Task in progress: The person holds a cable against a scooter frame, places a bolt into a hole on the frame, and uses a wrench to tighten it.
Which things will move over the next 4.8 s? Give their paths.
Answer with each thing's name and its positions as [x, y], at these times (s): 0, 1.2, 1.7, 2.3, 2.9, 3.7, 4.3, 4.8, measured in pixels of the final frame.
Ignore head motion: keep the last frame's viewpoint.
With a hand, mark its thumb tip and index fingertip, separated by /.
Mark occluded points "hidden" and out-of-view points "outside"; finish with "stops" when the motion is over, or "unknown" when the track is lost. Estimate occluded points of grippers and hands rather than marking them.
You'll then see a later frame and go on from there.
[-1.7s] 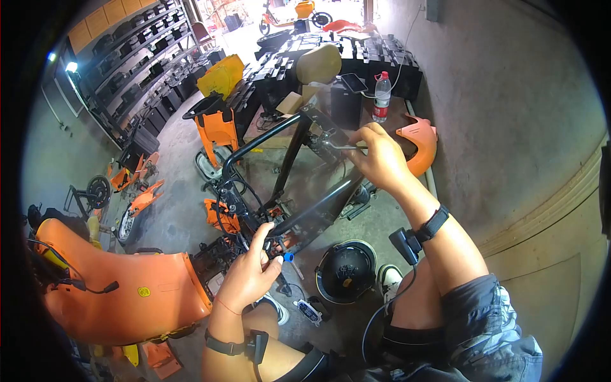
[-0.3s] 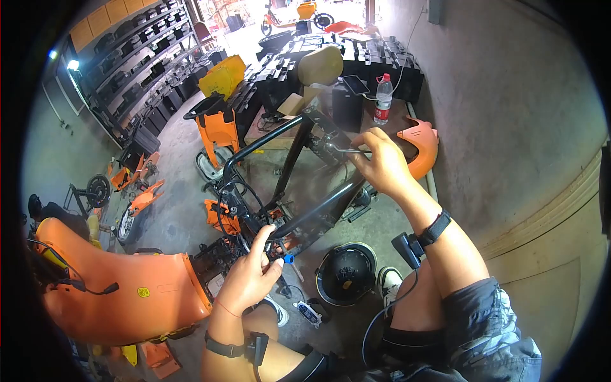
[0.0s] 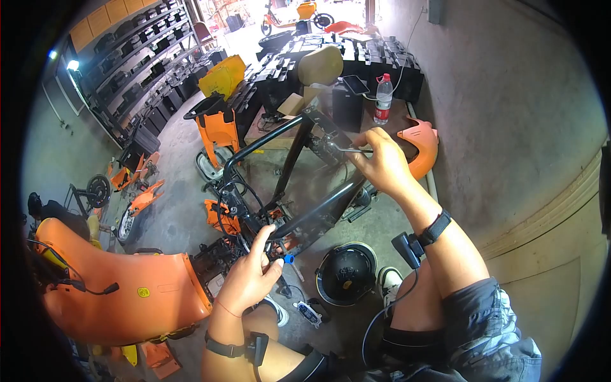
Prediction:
metal offset ring wrench: [355, 151] [350, 152] [350, 151] [355, 146] [297, 227] [292, 251] [294, 249] [297, 247]
small dark bolt: hidden hidden hidden hidden [281, 249] [284, 238] stops
left hand: [278, 265]/[269, 226] [279, 265]/[269, 226] [279, 265]/[269, 226] [279, 265]/[269, 226] [283, 257]/[283, 243] [274, 239]/[282, 241] [275, 234]/[282, 240] [275, 234]/[281, 242]
right hand: [353, 155]/[358, 144] [349, 155]/[353, 142] [352, 155]/[354, 145] [354, 151]/[354, 140] [308, 223]/[298, 205] [295, 249]/[285, 230] [292, 244]/[288, 227] [297, 245]/[288, 226]

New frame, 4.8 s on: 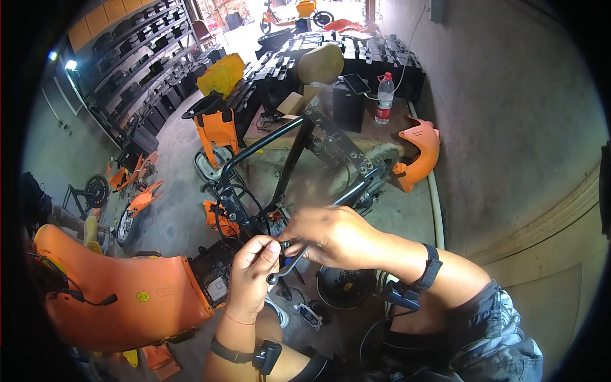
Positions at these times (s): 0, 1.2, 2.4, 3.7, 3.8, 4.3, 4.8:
metal offset ring wrench: [298, 257] [303, 259] [305, 257] [319, 243] [313, 256] stops
left hand: [275, 242]/[281, 251] [274, 241]/[285, 252] [275, 240]/[284, 250] [278, 238]/[293, 243] [278, 237]/[295, 244] [293, 241]/[303, 245] [293, 245]/[303, 242]
right hand: [299, 255]/[289, 236] [294, 252]/[292, 235] [295, 250]/[292, 234] [314, 230]/[309, 214] [312, 243]/[302, 227] [312, 248]/[299, 236] [311, 250]/[297, 234]

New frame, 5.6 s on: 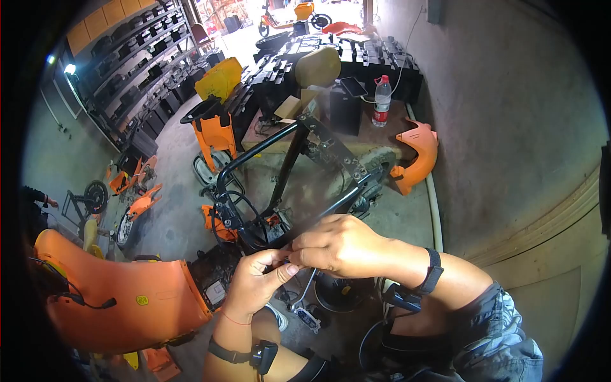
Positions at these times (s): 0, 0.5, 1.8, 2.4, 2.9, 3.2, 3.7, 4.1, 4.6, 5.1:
metal offset ring wrench: [313, 275] [386, 173] [366, 182] stops
small dark bolt: [287, 257] [364, 167] [357, 174] [357, 173] hidden hidden hidden hidden hidden hidden
left hand: [295, 266]/[296, 257] [289, 262]/[293, 255] [284, 260]/[289, 256] [286, 260]/[291, 256] [287, 260]/[292, 256] [287, 260]/[292, 256] [286, 260]/[291, 256] [287, 260]/[292, 256] [286, 259]/[291, 254] [278, 261]/[272, 234]
right hand: [312, 266]/[301, 258] [386, 174]/[369, 160] [370, 176]/[362, 169] [368, 178]/[361, 170] [362, 178]/[363, 167] [363, 180]/[360, 170] [355, 180]/[360, 166] stops

